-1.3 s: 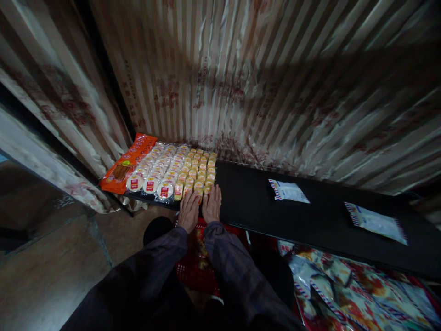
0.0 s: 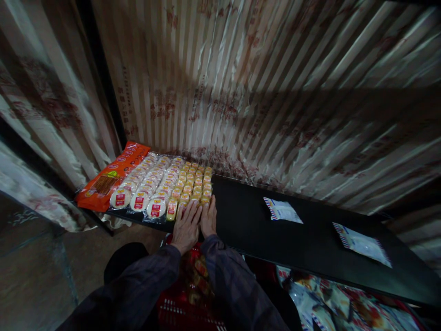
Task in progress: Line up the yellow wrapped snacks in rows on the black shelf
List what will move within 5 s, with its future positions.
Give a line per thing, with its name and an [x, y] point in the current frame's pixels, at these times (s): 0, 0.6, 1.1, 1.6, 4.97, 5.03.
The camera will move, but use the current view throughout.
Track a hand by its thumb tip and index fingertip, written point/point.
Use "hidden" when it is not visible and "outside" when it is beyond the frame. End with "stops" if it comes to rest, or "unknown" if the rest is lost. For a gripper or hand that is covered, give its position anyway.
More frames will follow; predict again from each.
left hand: [199, 223]/[202, 207] [204, 224]/[205, 208] [207, 222]/[209, 205] [208, 223]/[208, 205] [190, 274]/[191, 268] [190, 273]/[191, 268]
right hand: [208, 203]/[213, 196] [212, 195]/[213, 189] [215, 178]/[212, 176] [219, 187]/[217, 183] [201, 275]/[201, 269] [202, 275]/[202, 269]

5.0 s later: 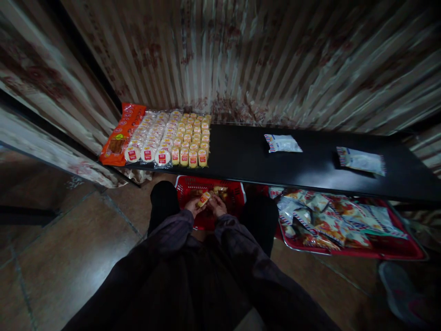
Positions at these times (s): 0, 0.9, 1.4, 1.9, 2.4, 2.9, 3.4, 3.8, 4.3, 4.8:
yellow wrapped snack: [203, 200] [210, 192] [208, 194] [206, 196] [209, 191] [213, 189] [217, 186] [218, 178] [220, 167] [220, 161]
left hand: [200, 199]/[201, 197] [210, 197]/[207, 195] [203, 195]/[206, 197] [201, 196]/[209, 196] [210, 194]/[207, 193] [207, 193]/[210, 192] [209, 192]/[214, 189] [211, 186]/[215, 181] [215, 174]/[216, 169] [219, 166]/[218, 162]

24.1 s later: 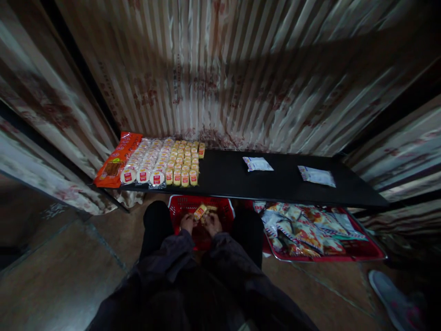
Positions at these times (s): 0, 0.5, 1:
left hand: [197, 212]/[195, 216] [201, 210]/[199, 214] [198, 203]/[197, 203]
right hand: [203, 218]/[205, 219] [215, 202]/[211, 200] unknown

